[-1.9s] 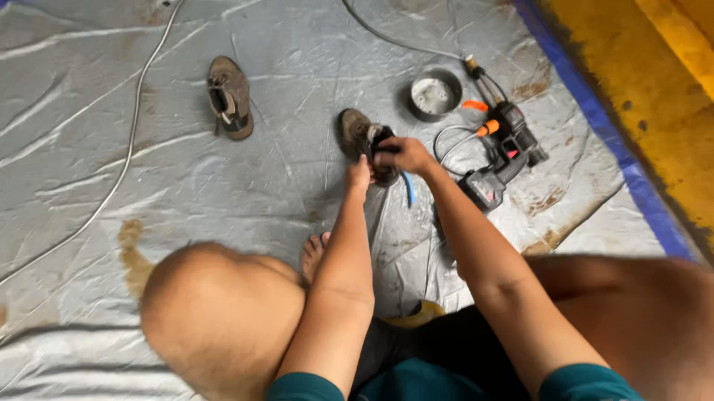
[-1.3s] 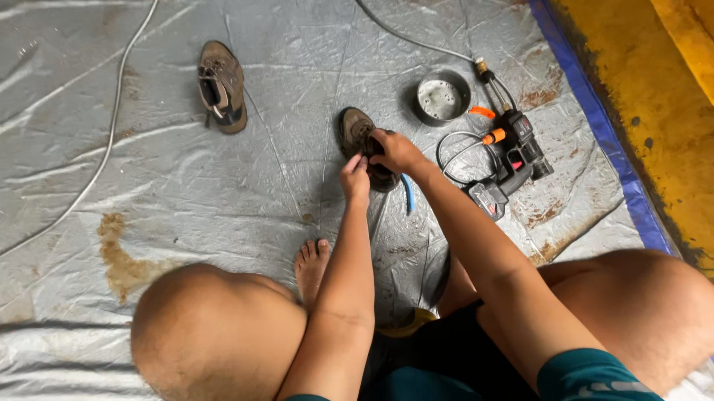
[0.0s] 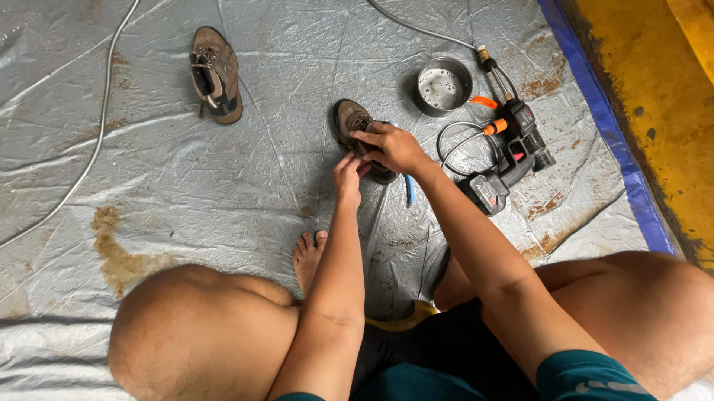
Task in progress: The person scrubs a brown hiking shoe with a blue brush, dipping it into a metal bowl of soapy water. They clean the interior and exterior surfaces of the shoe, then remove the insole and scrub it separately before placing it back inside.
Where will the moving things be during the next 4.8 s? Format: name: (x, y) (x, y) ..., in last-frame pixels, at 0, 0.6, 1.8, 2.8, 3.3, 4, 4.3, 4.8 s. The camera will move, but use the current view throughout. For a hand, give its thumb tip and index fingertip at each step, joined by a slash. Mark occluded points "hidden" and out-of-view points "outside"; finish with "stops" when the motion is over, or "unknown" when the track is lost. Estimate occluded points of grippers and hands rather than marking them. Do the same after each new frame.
left hand: (364, 152)/(361, 146) (364, 140)/(359, 138) (364, 136)/(359, 131) (355, 131)/(354, 132) (359, 137)/(352, 135) (356, 151)/(356, 155) (358, 131)/(353, 138) (354, 143)/(357, 143)
right hand: (365, 159)/(354, 134) (387, 155)/(376, 130) (376, 158)/(371, 141) (376, 157)/(368, 138) (374, 146)/(368, 125) (373, 162)/(364, 149) (369, 144)/(364, 130) (369, 150)/(361, 145)

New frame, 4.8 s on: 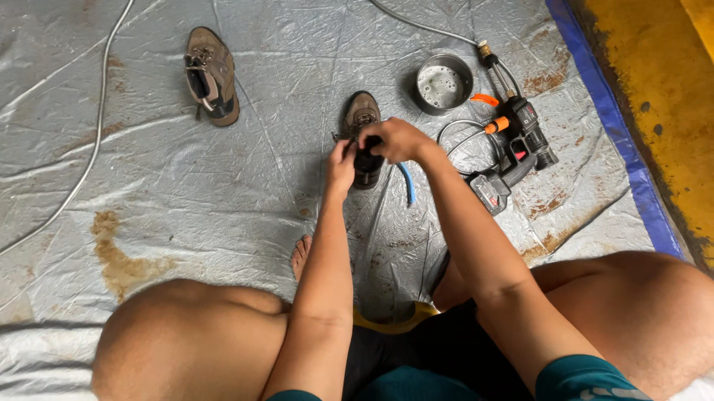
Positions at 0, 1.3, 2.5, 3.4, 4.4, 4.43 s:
left hand: (354, 144)/(357, 144) (357, 147)/(357, 140) (358, 146)/(357, 143) (371, 128)/(375, 127) (362, 128)/(367, 127) (362, 129)/(367, 127)
right hand: (370, 153)/(361, 148) (376, 160)/(377, 159) (368, 151)/(374, 133) (376, 154)/(369, 132) (387, 130)/(388, 114) (388, 128)/(390, 111)

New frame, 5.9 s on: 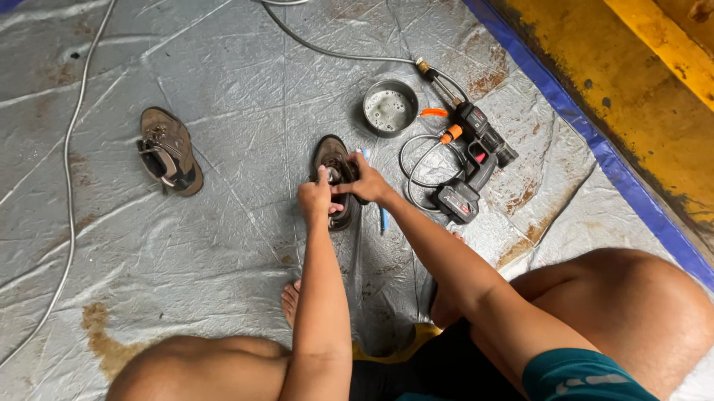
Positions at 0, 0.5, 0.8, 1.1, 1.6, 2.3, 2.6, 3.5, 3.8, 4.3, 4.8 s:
brown hiking shoe: (334, 178) (334, 159) (336, 159) (337, 159) (336, 154) (335, 161) (341, 163) (349, 170) (351, 169) (352, 175) (332, 184)
dark wooden scrub brush: (354, 175) (358, 169) (356, 171) (377, 133) (379, 114) (346, 129) (332, 178) (350, 172) (356, 174) (356, 177) (332, 188)
left hand: (324, 170)/(335, 193) (321, 174)/(325, 168) (317, 175)/(324, 172) (334, 168)/(343, 160) (340, 167)/(336, 158) (331, 172)/(313, 166) (317, 179)/(306, 174) (333, 184)/(329, 170) (342, 181)/(335, 169) (339, 182)/(331, 168) (317, 195)/(308, 179)
right hand: (329, 191)/(344, 160) (344, 179)/(355, 152) (340, 178)/(353, 153) (366, 145)/(373, 120) (377, 126)/(385, 104) (344, 138)/(347, 122) (326, 190)/(319, 169) (351, 182)/(341, 167) (359, 186)/(354, 167) (357, 187)/(353, 167) (327, 195)/(328, 175)

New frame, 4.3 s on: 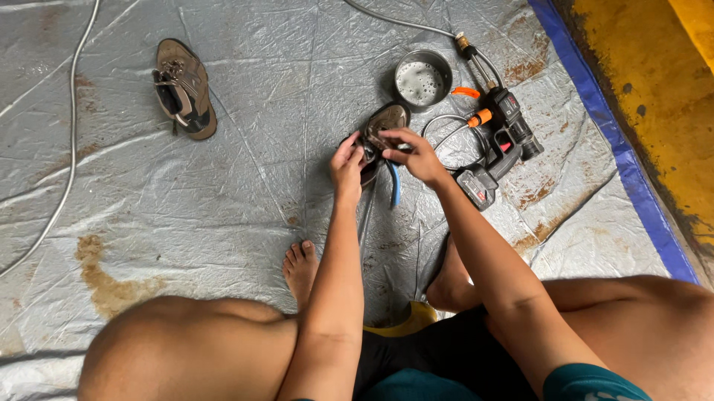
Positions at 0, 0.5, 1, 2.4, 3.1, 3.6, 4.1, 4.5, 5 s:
brown hiking shoe: (378, 140) (354, 147) (351, 144) (346, 146) (341, 134) (338, 134) (345, 136) (346, 138) (349, 143)
dark wooden scrub brush: (384, 143) (357, 150) (359, 147) (358, 136) (361, 154) (358, 158) (364, 151) (364, 152) (360, 146)
left hand: (363, 146)/(357, 130) (337, 156)/(330, 138) (348, 150)/(341, 132) (342, 158)/(329, 144) (330, 149)/(327, 141) (331, 148)/(322, 135) (337, 149)/(330, 137) (339, 149)/(333, 138) (333, 147)/(340, 140)
right hand: (383, 153)/(382, 131) (350, 157)/(354, 136) (353, 160)/(356, 136) (357, 144)/(348, 129) (357, 158)/(351, 139) (355, 170)/(349, 153) (362, 162)/(356, 146) (362, 165)/(351, 145) (351, 161)/(351, 138)

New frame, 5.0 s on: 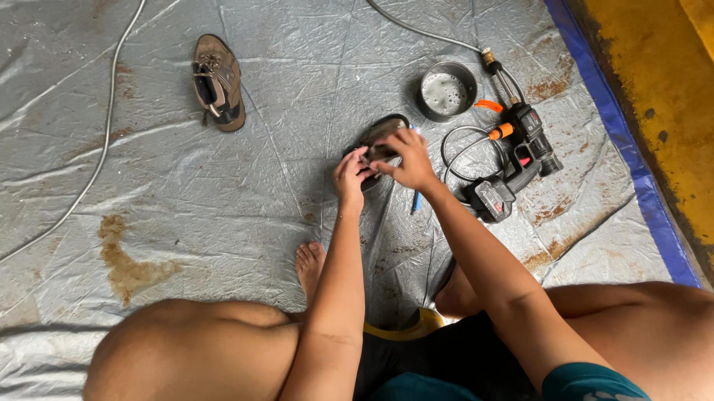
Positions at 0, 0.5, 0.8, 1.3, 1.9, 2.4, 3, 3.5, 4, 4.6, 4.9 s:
left hand: (357, 152)/(364, 145) (370, 159)/(361, 150) (369, 162)/(362, 153) (370, 162)/(363, 155) (369, 159)/(361, 152) (371, 161)/(364, 154) (366, 166)/(360, 154) (370, 166)/(363, 155) (364, 161)/(358, 153) (369, 159)/(362, 154) (384, 164)/(377, 158)
right hand: (374, 166)/(376, 144) (377, 164)/(375, 142) (380, 159)/(378, 139) (380, 155)/(374, 137) (390, 165)/(381, 146) (393, 161)/(386, 144) (386, 163)/(381, 144) (389, 154)/(383, 137) (389, 162)/(387, 142) (388, 155)/(385, 137) (386, 151)/(376, 135)

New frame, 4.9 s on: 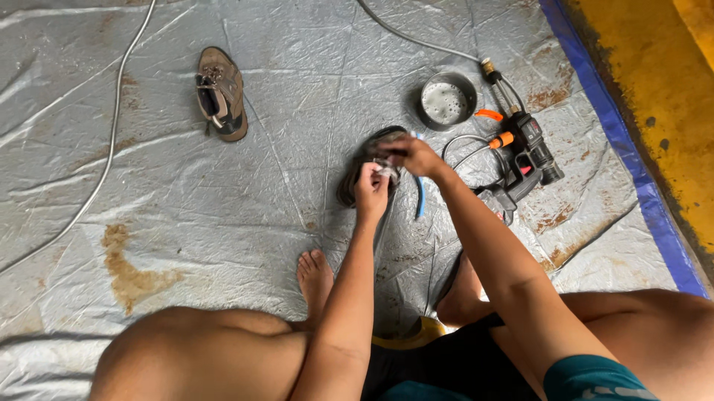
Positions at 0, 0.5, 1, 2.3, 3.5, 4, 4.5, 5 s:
brown hiking shoe: (373, 163) (378, 163) (381, 160) (372, 143) (377, 145) (379, 148) (376, 154) (373, 152)
dark wooden scrub brush: (388, 150) (396, 159) (379, 160) (363, 149) (383, 182) (383, 188) (382, 192) (389, 185)
left hand: (386, 173)/(379, 167) (391, 195)/(353, 150) (364, 165)/(349, 156) (352, 165)/(352, 163) (363, 161)/(364, 166) (369, 172)/(372, 175) (363, 177)/(366, 184) (360, 176)/(355, 179)
right hand: (388, 160)/(377, 145) (394, 168)/(391, 151) (377, 171)/(372, 152) (369, 160)/(358, 144) (378, 192)/(377, 167) (380, 201)/(376, 179) (386, 208)/(382, 187) (387, 196)/(381, 176)

